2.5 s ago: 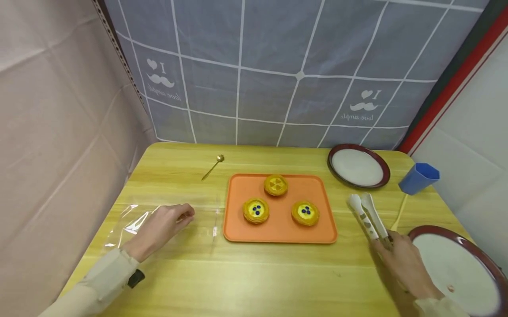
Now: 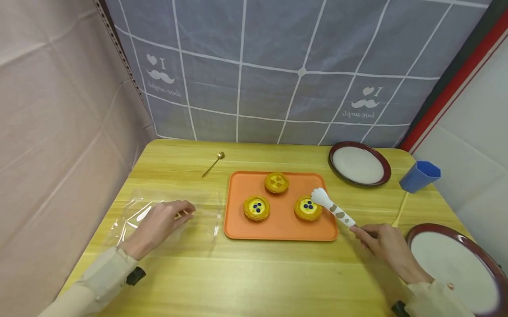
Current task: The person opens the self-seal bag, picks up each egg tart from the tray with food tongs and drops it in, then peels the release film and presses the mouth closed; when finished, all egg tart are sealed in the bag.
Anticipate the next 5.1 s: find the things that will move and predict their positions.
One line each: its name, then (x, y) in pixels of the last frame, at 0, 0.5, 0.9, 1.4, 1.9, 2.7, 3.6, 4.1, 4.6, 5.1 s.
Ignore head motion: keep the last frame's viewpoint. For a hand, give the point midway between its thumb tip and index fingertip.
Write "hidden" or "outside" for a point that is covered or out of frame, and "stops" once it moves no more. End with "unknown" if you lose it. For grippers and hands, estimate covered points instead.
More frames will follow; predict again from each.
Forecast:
clear plastic self-seal bag: (165, 220) (166, 219) (167, 220) (168, 221) (167, 222) (163, 220) (166, 213) (168, 212) (173, 212) (173, 212)
white paw-shaped food tongs: (348, 221) (352, 219) (332, 212) (276, 212) (260, 214) (236, 224) (227, 217) (224, 216) (223, 213) (225, 220)
egg tart with blueberries: (309, 208) (310, 205) (291, 199) (234, 207) (220, 210) (197, 229) (188, 226) stops
left hand: (192, 217) (192, 216) (193, 215) (193, 214) (195, 214) (199, 215) (200, 218) (203, 219) (208, 223) (203, 217)
right hand: (357, 237) (358, 231) (338, 226) (282, 224) (264, 227) (241, 237) (232, 229) (228, 227) (227, 224) (231, 233)

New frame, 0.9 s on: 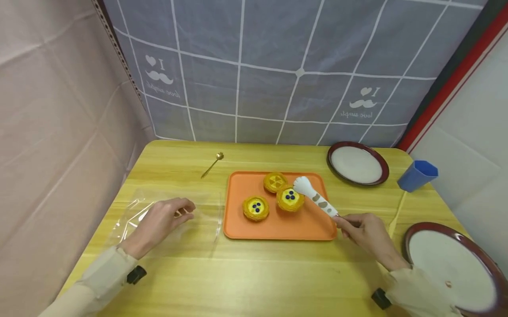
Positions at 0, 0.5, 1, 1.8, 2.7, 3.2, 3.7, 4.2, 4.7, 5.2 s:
clear plastic self-seal bag: (167, 220) (168, 221) (166, 222) (162, 220) (166, 213) (168, 212) (172, 212) stops
white paw-shaped food tongs: (331, 211) (276, 211) (259, 213) (236, 224) (227, 216) (224, 216) (222, 213) (224, 220) (235, 221) (277, 224)
egg tart with blueberries: (290, 198) (233, 207) (219, 210) (197, 229) (187, 226) stops
left hand: (192, 215) (193, 214) (194, 214) (199, 215) (199, 217) (203, 219) (207, 223) (203, 216) (199, 211) (197, 208)
right hand: (337, 225) (282, 224) (263, 226) (241, 237) (232, 229) (228, 227) (226, 224) (230, 233) (245, 234) (288, 232)

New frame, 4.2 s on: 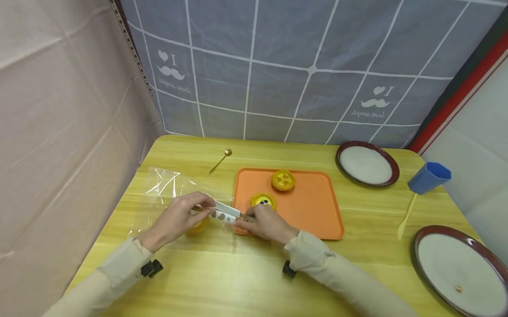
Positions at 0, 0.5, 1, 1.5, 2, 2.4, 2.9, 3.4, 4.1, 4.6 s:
white paw-shaped food tongs: (233, 216) (243, 218) (285, 222) (318, 225) (309, 218) (304, 218) (309, 221) (323, 221) (282, 223) (279, 219)
egg tart with blueberries: (264, 203) (264, 203) (264, 203) (264, 203) (264, 203) (261, 204) (264, 204) (274, 198) (231, 210) (229, 208)
right hand: (238, 229) (253, 230) (295, 230) (327, 235) (318, 231) (315, 233) (322, 238) (334, 237) (295, 239) (289, 233)

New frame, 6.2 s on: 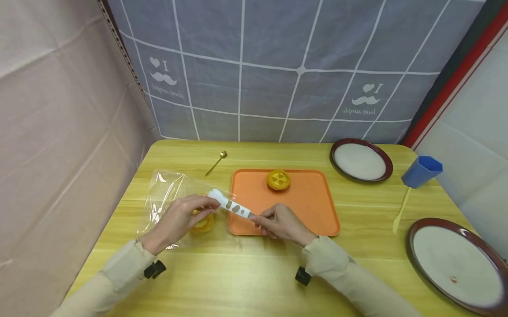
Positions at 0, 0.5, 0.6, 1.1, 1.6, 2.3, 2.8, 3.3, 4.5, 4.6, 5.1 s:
clear plastic self-seal bag: (189, 210) (192, 211) (192, 211) (189, 214) (192, 214) (211, 215) stops
white paw-shaped food tongs: (245, 213) (236, 208) (236, 209) (231, 211) (236, 209) (246, 209) (248, 210) (287, 212) (312, 190) (313, 191) (321, 196)
egg tart with blueberries: (200, 225) (200, 225) (200, 225) (200, 225) (199, 229) (212, 232) stops
egg tart with blueberries: (203, 210) (193, 202) (192, 202) (192, 205) (193, 209) (208, 213) stops
left hand: (215, 212) (217, 214) (217, 214) (215, 212) (210, 208) (213, 207) (210, 206) (207, 204) stops
right hand: (255, 227) (245, 221) (245, 221) (240, 224) (245, 222) (258, 223) (260, 225) (305, 226) (325, 203) (325, 203) (335, 210)

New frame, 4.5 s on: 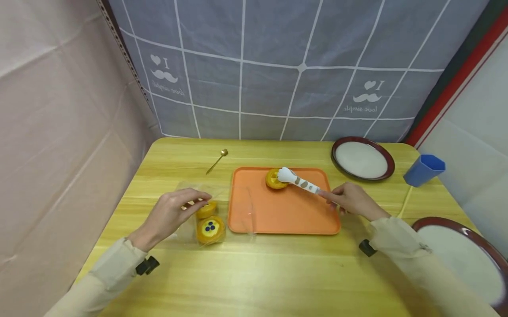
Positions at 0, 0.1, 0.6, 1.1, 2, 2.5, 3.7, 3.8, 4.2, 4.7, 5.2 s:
white paw-shaped food tongs: (313, 188) (313, 189) (322, 194) (351, 201) (302, 213) (289, 215) (287, 210) (288, 209) (275, 212) (266, 212) (266, 212)
egg tart with yellow fruit pieces: (277, 179) (276, 179) (284, 179) (310, 178) (252, 198) (240, 204) (241, 201) (242, 201) (228, 209) (222, 211) (223, 211)
right hand: (325, 201) (325, 202) (336, 208) (363, 218) (319, 230) (306, 232) (304, 225) (306, 225) (289, 227) (278, 226) (278, 225)

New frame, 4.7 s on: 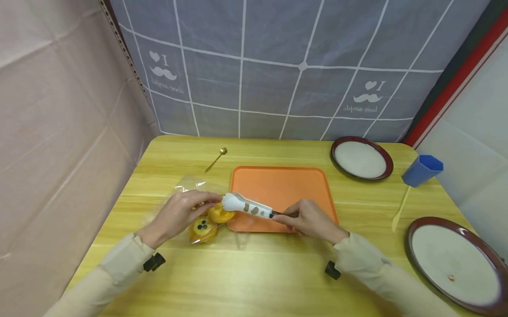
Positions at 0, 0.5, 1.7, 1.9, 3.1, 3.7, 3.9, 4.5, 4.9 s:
white paw-shaped food tongs: (265, 211) (264, 212) (281, 215) (286, 214) (376, 224) (363, 228) (354, 226) stops
right hand: (278, 225) (277, 224) (293, 223) (300, 223) (389, 238) (377, 253) (348, 235) (243, 242) (234, 244)

